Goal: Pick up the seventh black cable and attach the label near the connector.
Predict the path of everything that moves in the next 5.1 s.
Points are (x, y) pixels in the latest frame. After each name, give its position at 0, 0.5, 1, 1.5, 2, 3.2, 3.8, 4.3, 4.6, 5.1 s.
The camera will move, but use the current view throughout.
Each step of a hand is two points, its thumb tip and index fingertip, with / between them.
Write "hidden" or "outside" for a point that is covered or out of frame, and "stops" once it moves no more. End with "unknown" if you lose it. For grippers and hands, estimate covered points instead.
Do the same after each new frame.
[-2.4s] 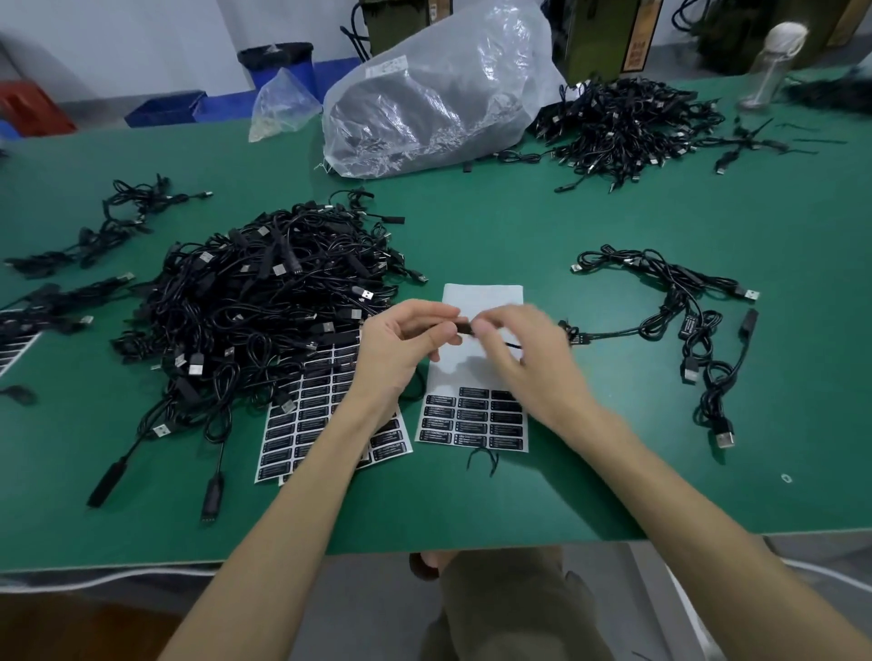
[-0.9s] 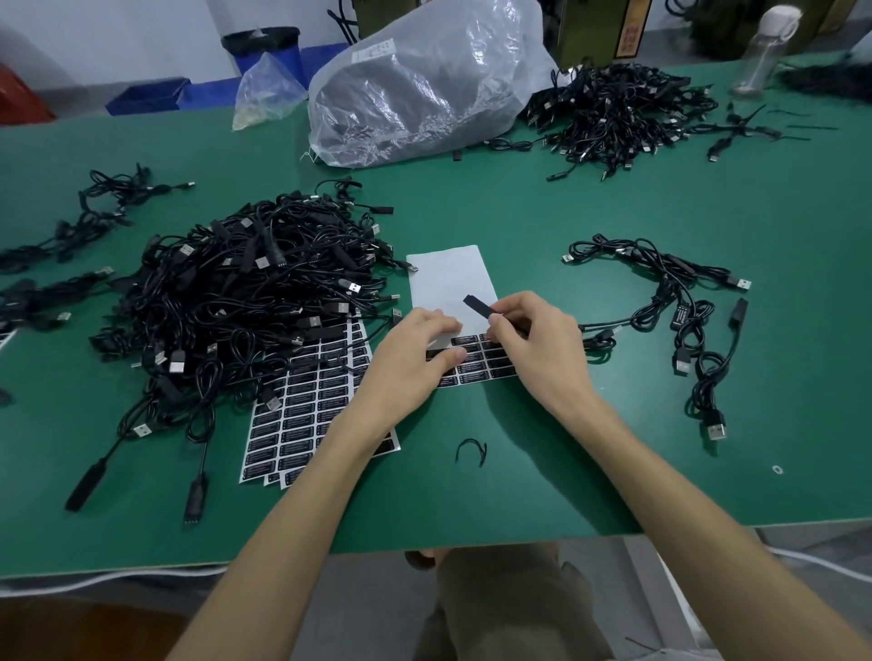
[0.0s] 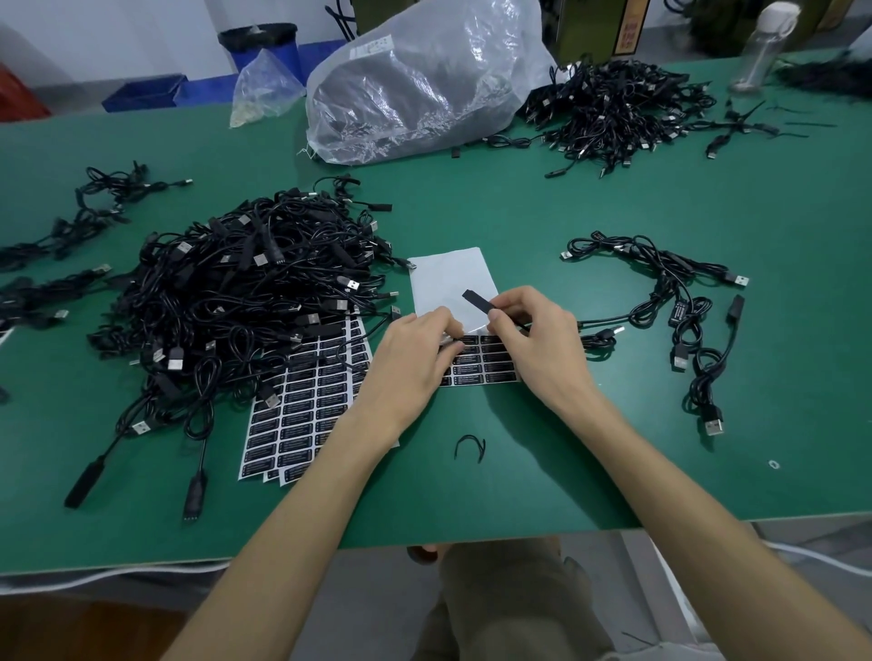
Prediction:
black USB cable: (591, 341) (582, 339) (580, 337) (585, 335) (580, 333) (568, 332) (576, 331) (583, 328) (585, 330) (585, 339)
small black label: (451, 339) (460, 316) (462, 329) (471, 316) (468, 329) (469, 338) (466, 330) (474, 320) (478, 320) (470, 320)
left hand: (460, 343)/(454, 336) (441, 318)/(451, 316) (450, 337)/(455, 323) (455, 339)/(458, 313) (459, 338)/(462, 329) (462, 338)/(459, 334) (454, 329)/(454, 333) (470, 348)/(458, 329) (477, 364)/(461, 352) (449, 331)/(453, 327)
right hand: (497, 312)/(492, 310) (485, 323)/(476, 312) (475, 324)/(471, 326) (486, 315)/(481, 315) (480, 322)/(473, 319) (469, 347)/(463, 310) (478, 327)/(472, 313) (491, 322)/(486, 304) (496, 322)/(487, 304) (488, 322)/(482, 306)

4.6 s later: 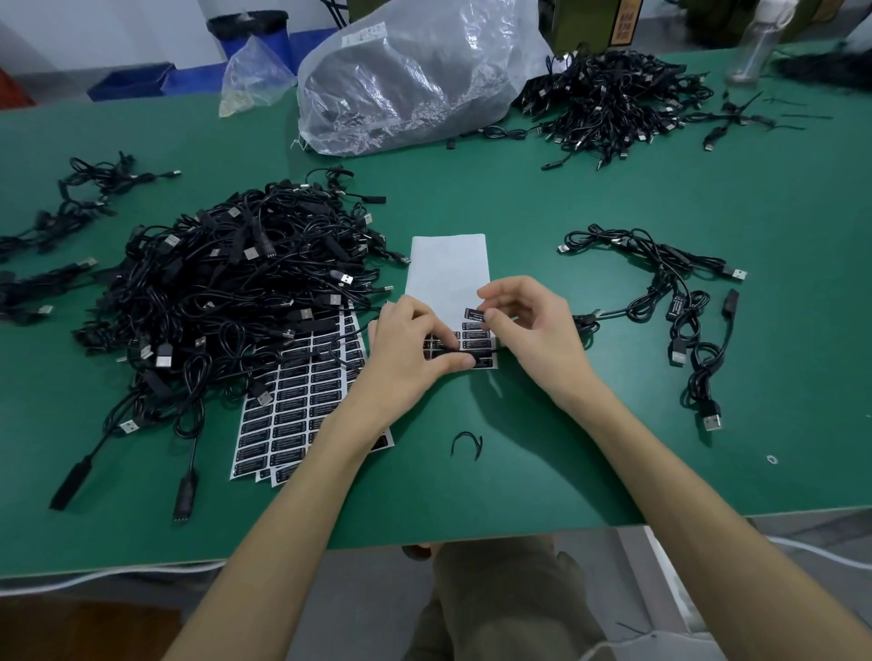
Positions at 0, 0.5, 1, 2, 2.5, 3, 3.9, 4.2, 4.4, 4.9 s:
small black label: (474, 315) (467, 315) (464, 311) (457, 319) stops
left hand: (474, 360)/(457, 347) (445, 326)/(449, 322) (443, 317)/(451, 303) (450, 327)/(450, 317) (450, 326)/(447, 316) (450, 324)/(448, 313) (446, 322)/(449, 317) (437, 320)/(442, 312) (438, 320)/(441, 313) (449, 327)/(449, 324)
right hand: (493, 317)/(484, 298) (485, 316)/(478, 301) (478, 314)/(478, 299) (475, 325)/(470, 320) (474, 325)/(466, 322) (474, 323)/(468, 319) (467, 327)/(460, 327) (483, 308)/(471, 308) (469, 310)/(466, 323) (468, 320)/(472, 315)

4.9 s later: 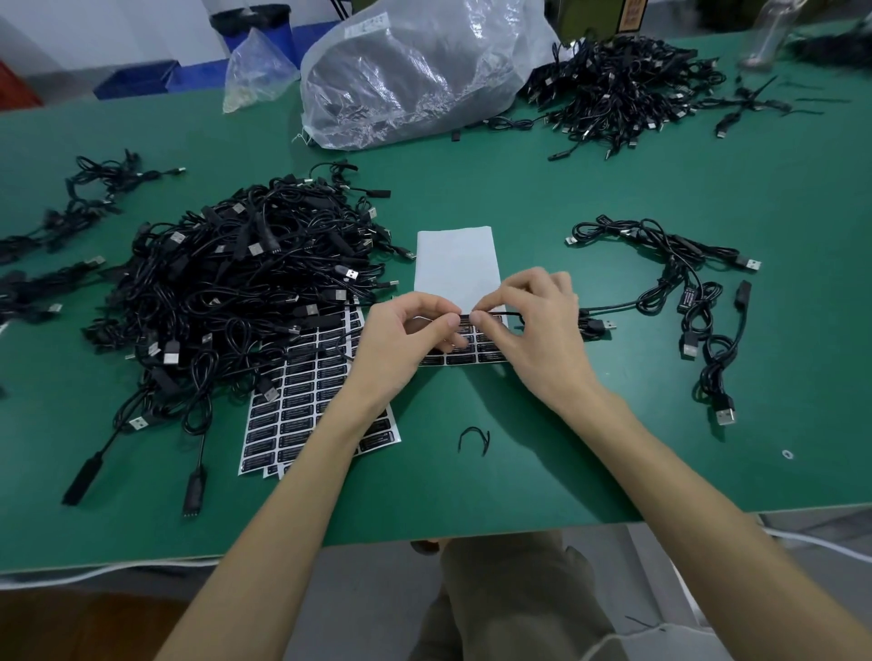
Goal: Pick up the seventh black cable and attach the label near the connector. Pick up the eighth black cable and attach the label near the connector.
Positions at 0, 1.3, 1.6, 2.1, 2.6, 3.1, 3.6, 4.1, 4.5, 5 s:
black USB cable: (587, 326) (623, 341) stops
black USB cable: hidden hidden (320, 266) (483, 314) (492, 310) (489, 353) (489, 353) (497, 361) (507, 365) (505, 366)
left hand: (455, 321)/(455, 318) (332, 263)/(320, 255) (330, 272)/(338, 267) (491, 324)/(479, 319) (484, 320)/(488, 317) (483, 328)/(486, 301) (483, 317)/(481, 304) (498, 339)/(480, 312) (488, 327)/(477, 304) (484, 322)/(476, 310)
right hand: (475, 314)/(478, 309) (483, 313)/(478, 302) (483, 311)/(479, 302) (512, 285)/(499, 289) (517, 280)/(508, 276) (525, 280)/(501, 293) (521, 286)/(499, 301) (547, 287)/(539, 303) (538, 275)/(515, 292) (521, 286)/(499, 304)

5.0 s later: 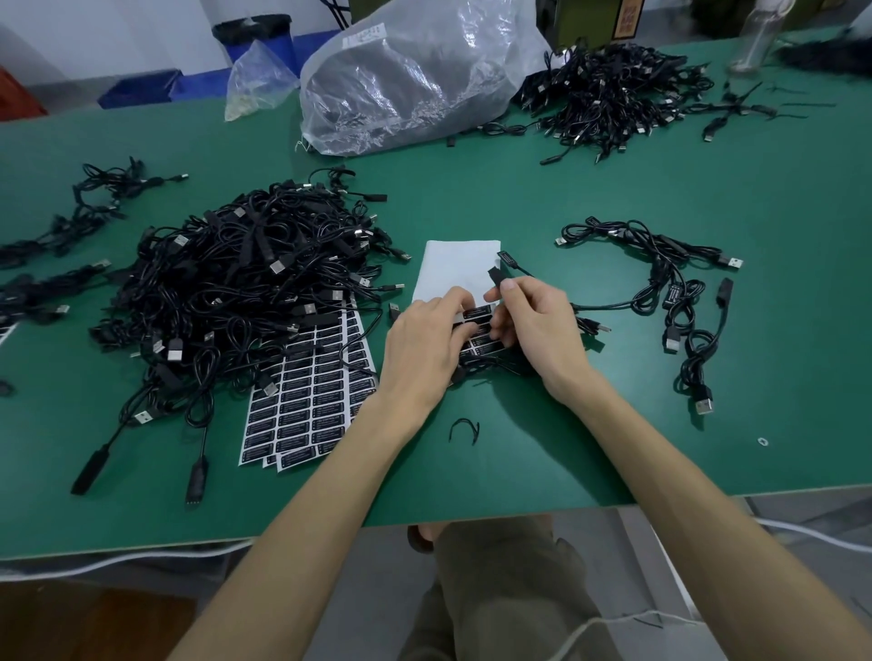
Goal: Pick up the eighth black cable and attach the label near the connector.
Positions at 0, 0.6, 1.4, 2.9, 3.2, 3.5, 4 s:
black USB cable: (496, 361) (497, 364) (499, 376) stops
small black label: (473, 315) (479, 316) (467, 295) (503, 271) (501, 275) (498, 280) (477, 297)
left hand: (475, 319)/(468, 308) (470, 324)/(464, 313) (451, 300)/(457, 297) (463, 311)/(466, 296) (462, 312)/(466, 296) (462, 313)/(464, 297) (455, 304)/(460, 290)
right hand: (510, 284)/(490, 302) (510, 287)/(491, 305) (470, 311)/(471, 294) (496, 289)/(508, 283) (494, 288)/(505, 287) (499, 298)/(499, 289) (490, 302)/(480, 284)

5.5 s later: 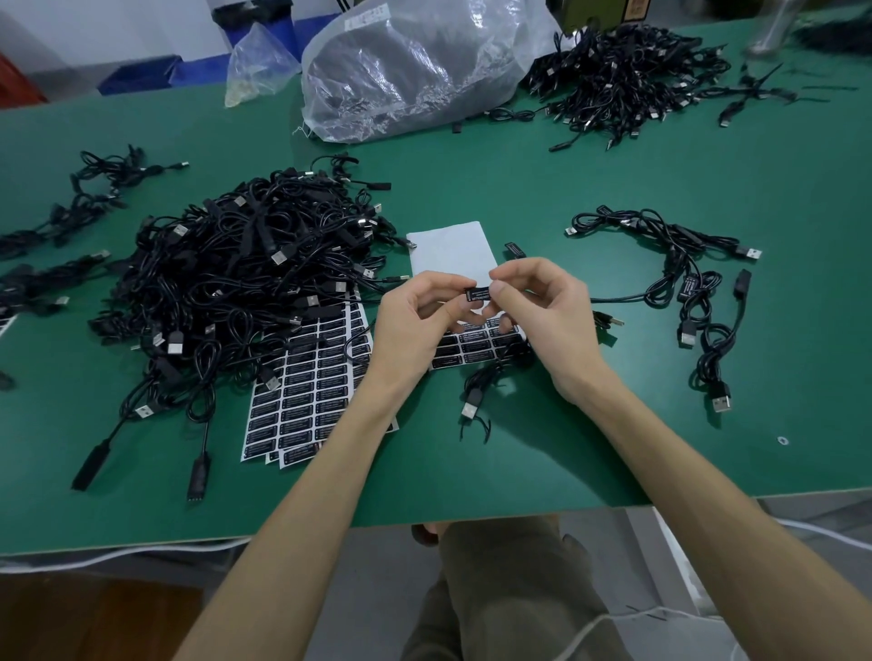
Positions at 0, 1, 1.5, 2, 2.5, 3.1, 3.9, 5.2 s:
black USB cable: (501, 361) (508, 360) (509, 357) (509, 358) (507, 358) (506, 360) (504, 358) (530, 334)
left hand: (469, 301)/(468, 287) (481, 308)/(475, 288) (479, 309)/(473, 292) (478, 311)/(473, 293) (474, 311)/(472, 294) (475, 313)/(478, 298) (469, 308)/(474, 304) (472, 311)/(480, 311)
right hand: (494, 289)/(493, 280) (506, 293)/(502, 287) (504, 294)/(499, 289) (501, 293)/(499, 287) (497, 295)/(495, 289) (496, 298)/(495, 291) (491, 301)/(492, 295) (550, 278)/(550, 259)

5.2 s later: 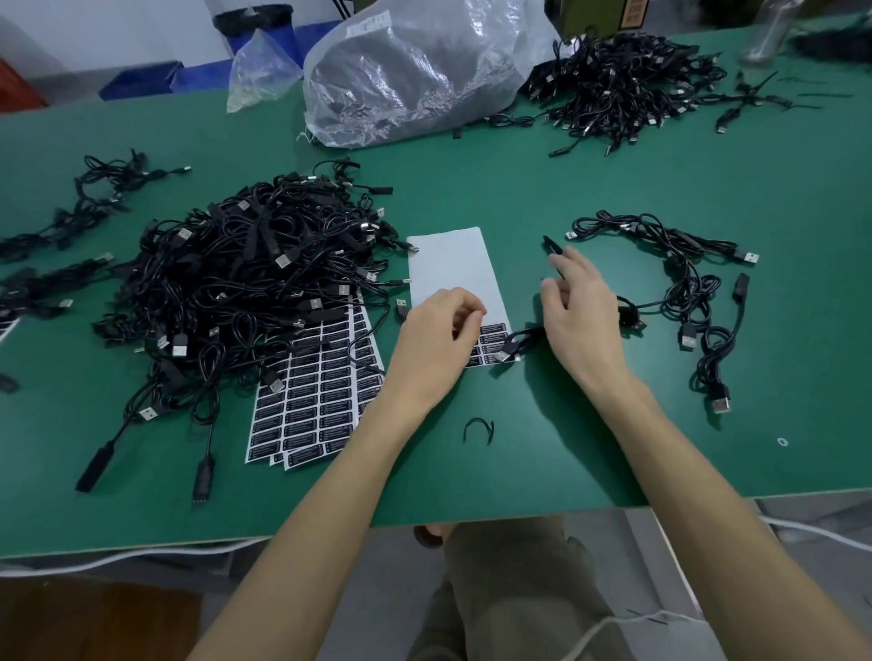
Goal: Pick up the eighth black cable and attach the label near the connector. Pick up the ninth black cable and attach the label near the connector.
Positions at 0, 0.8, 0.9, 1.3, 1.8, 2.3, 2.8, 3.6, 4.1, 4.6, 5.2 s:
black USB cable: (534, 335) (527, 358) stops
black USB cable: hidden hidden (311, 255) (522, 301) (523, 295) (520, 305) (519, 308) stops
partly used label sheet: (458, 289) (458, 289) (458, 289) (458, 289) (459, 297) (469, 299) (465, 297) (458, 274) (450, 265) (455, 294) (456, 293)
small black label: hidden hidden hidden hidden hidden hidden hidden (437, 334) (436, 331) (445, 299) (456, 257)
left hand: (474, 313)/(482, 314) (320, 256)/(302, 246) (329, 252)/(318, 241) (513, 333)/(500, 317) (451, 338)/(439, 308) (453, 336)/(441, 319) (451, 336)/(437, 325) (451, 336)/(435, 327) (448, 331)/(433, 326) (433, 329)/(427, 329) (445, 278)/(452, 263)
right hand: (552, 281)/(551, 262) (513, 275)/(500, 290) (511, 279)/(500, 294) (535, 259)/(503, 286) (507, 285)/(494, 303) (496, 293)/(481, 306) (491, 297)/(478, 309) (492, 299)/(476, 310) (489, 301)/(474, 311) (488, 301)/(474, 313) (488, 301)/(476, 306)

